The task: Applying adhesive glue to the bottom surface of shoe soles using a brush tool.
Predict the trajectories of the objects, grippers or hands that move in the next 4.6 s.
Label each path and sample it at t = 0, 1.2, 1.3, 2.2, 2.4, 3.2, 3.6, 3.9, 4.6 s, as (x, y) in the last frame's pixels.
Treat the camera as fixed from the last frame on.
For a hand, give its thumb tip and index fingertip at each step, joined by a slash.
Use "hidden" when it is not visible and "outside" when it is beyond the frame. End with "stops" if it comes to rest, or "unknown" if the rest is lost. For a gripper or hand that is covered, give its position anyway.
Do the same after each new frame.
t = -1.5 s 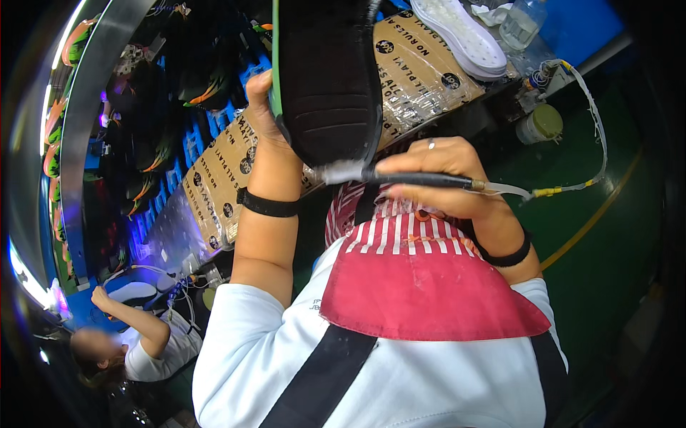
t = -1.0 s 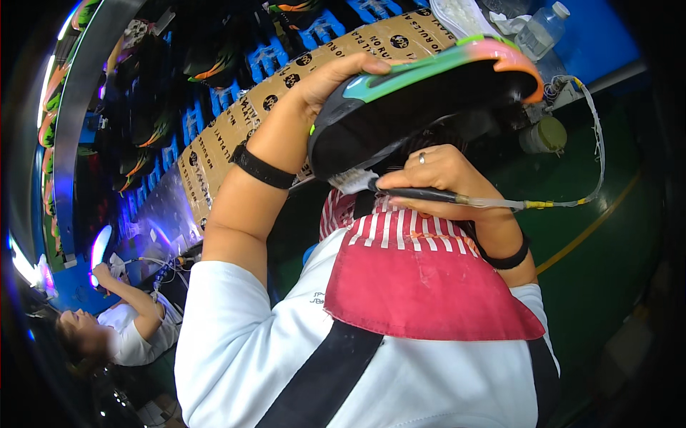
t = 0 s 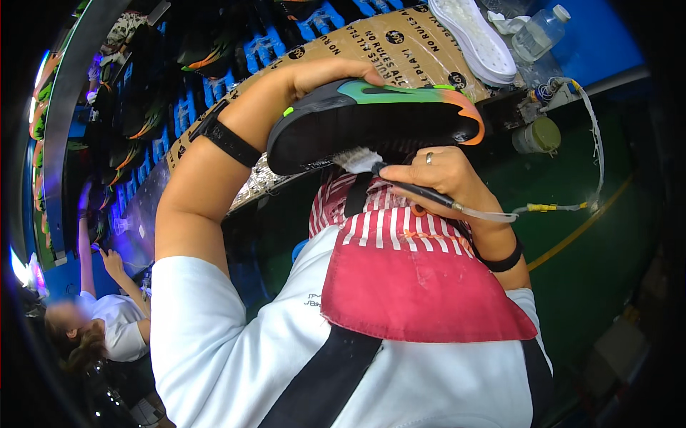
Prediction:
glue brush with hose: (402, 182) (452, 105) (452, 105) (469, 115) (470, 114) (460, 120) (467, 122) (454, 124) (451, 128)
black sole with orange heel: (375, 123) (375, 126) (377, 124) (342, 17) hidden hidden hidden hidden hidden
left hand: (378, 77)/(385, 92) (340, 93)/(370, 103) (337, 93)/(367, 101) (261, 51)/(331, 38) unknown
right hand: (398, 189)/(392, 171) (440, 108)/(441, 96) (440, 105)/(443, 91) (460, 115)/(456, 102) (463, 118)/(462, 104) (454, 122)/(450, 111) (459, 124)/(458, 113) (448, 127)/(445, 115) (444, 131)/(441, 119)

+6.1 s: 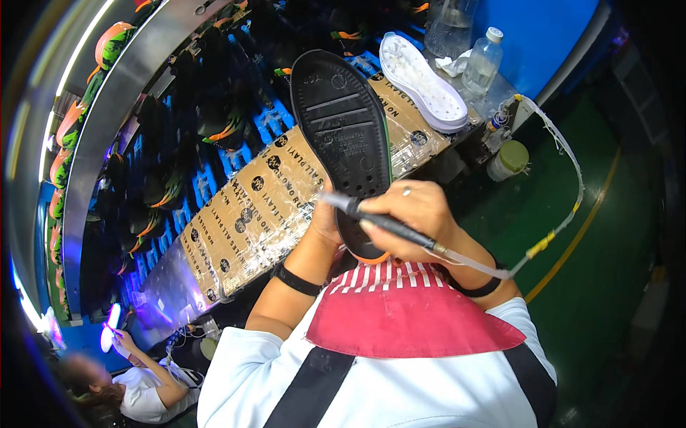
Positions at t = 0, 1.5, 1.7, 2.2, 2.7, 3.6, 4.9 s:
glue brush with hose: (384, 221) (375, 236) (376, 236) (371, 238) (394, 224) (402, 170) (340, 204)
black sole with orange heel: (345, 150) (359, 139) (382, 146) (394, 177) (327, 138) (332, 188) (339, 168)
left hand: (326, 167)/(365, 162) (312, 147)/(343, 145) (337, 148)/(358, 156) (364, 165)/(371, 176) (297, 136)/(321, 135) (295, 191)/(346, 178) (296, 196)/(339, 176)
right hand: (371, 222)/(368, 207) (370, 243)/(360, 228) (373, 246)/(363, 233) (366, 243)/(357, 230) (390, 236)/(380, 220) (390, 175)/(384, 163) (333, 204)/(338, 193)

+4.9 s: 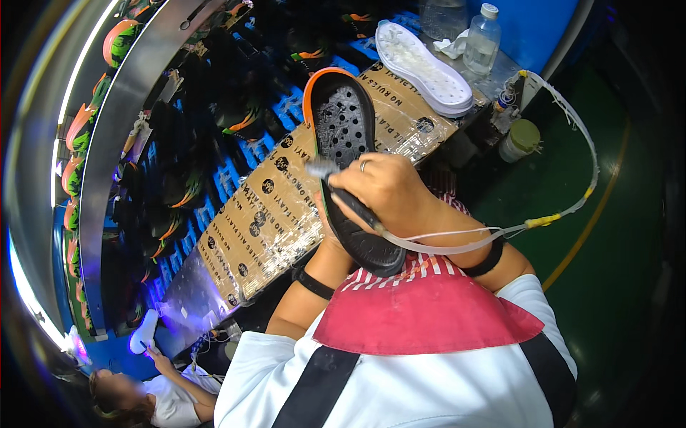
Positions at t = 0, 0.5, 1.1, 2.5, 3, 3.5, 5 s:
glue brush with hose: (349, 199) (356, 209) (370, 228) (382, 246) (380, 243) (381, 240) (414, 162)
black sole with orange heel: (349, 160) (318, 156) (280, 147) (373, 182) (359, 191) (349, 195) (319, 182)
left hand: (309, 192)/(350, 168) (289, 183)/(334, 153) (243, 179)/(290, 128) (354, 146)/(367, 153) (350, 152)/(364, 159) (332, 164)/(349, 159) (273, 208)/(328, 186)
right hand: (343, 200)/(347, 189) (346, 222)/(341, 203) (361, 241)/(347, 224) (375, 254)/(363, 244) (375, 257)/(363, 245) (375, 247)/(365, 238) (405, 168)/(401, 154)

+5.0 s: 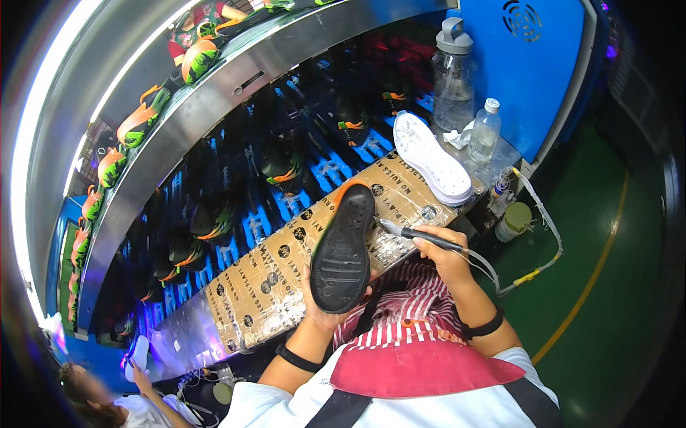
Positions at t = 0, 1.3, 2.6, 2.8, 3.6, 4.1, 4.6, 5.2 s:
glue brush with hose: (423, 236) (440, 236) (451, 230) (452, 230) (449, 232) (463, 226) (454, 220) (452, 230)
black sole with orange heel: (344, 246) outside outside outside outside outside stops
black sole with orange heel: (244, 26) (244, 26) (244, 26) (244, 26) (244, 26) (244, 26) (244, 26) (223, 25)
left hand: (302, 262)/(351, 251) outside outside outside/(268, 3) outside outside (271, 15)/outside (258, 25)/(219, 14)
right hand: (416, 241)/(414, 230) (432, 240)/(431, 231) (443, 233)/(442, 226) (446, 232)/(444, 224) (440, 233)/(438, 226) (459, 229)/(457, 222) (452, 221)/(449, 212) (451, 232)/(449, 226)

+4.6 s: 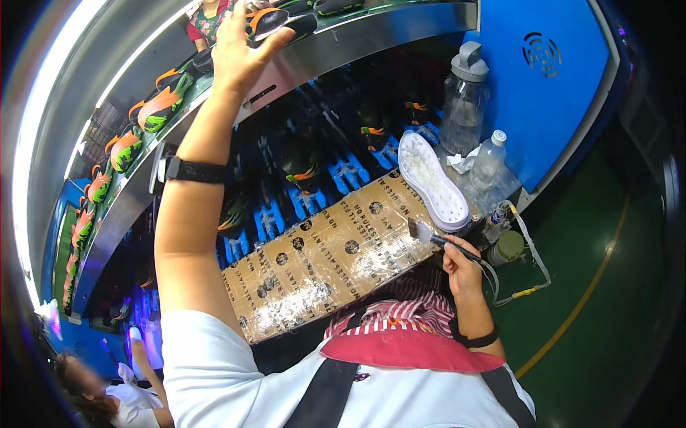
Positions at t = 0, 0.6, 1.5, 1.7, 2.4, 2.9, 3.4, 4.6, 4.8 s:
glue brush with hose: (449, 244) (446, 253) (436, 257) (439, 255) (427, 262) (441, 277) (424, 276) (389, 294) (373, 317)
black sole with orange heel: hidden hidden hidden (238, 35) (174, 125) (276, 184) (384, 254) (354, 240) (342, 237)
black sole with orange heel: (205, 59) (238, 33) (262, 22) (280, 19) (280, 19) (280, 19) hidden hidden hidden
left hand: (288, 32)/outside (273, 32)/(233, 16) (240, 49)/(241, 19) (247, 39)/(236, 25) (114, 187)/(115, 175) (256, 202)/(309, 169) (354, 260)/(398, 260) (332, 257)/(363, 253) (325, 250)/(369, 243)
right hand: (447, 245)/(445, 236) (445, 255)/(444, 249) (435, 259)/(434, 252) (437, 259)/(436, 251) (423, 264)/(421, 257) (439, 282)/(439, 269) (412, 279)/(417, 271) (383, 296)/(386, 287) (366, 319)/(367, 308)

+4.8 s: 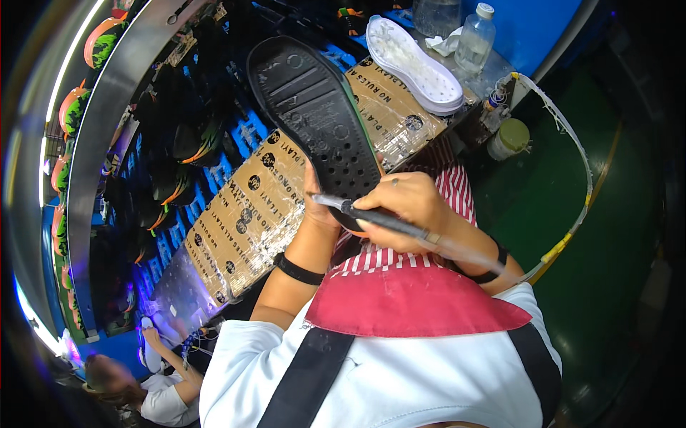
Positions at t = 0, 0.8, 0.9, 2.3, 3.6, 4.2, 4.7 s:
glue brush with hose: (375, 217) (379, 188) (376, 212) (383, 230) (384, 222) (418, 164) (403, 115)
black sole with orange heel: (319, 131) (336, 131) (327, 133) (326, 126) (370, 149) (323, 160) (340, 160)
left hand: (302, 150)/(354, 134) (315, 162)/(353, 144) (309, 162)/(353, 140) (274, 140)/(317, 122) (340, 133)/(358, 146) (286, 163)/(325, 148) (298, 171)/(358, 153)
right hand: (367, 223)/(365, 206) (372, 188)/(373, 172) (365, 212)/(364, 198) (376, 243)/(364, 229) (378, 228)/(368, 215) (412, 175)/(408, 155) (383, 117)/(382, 106)

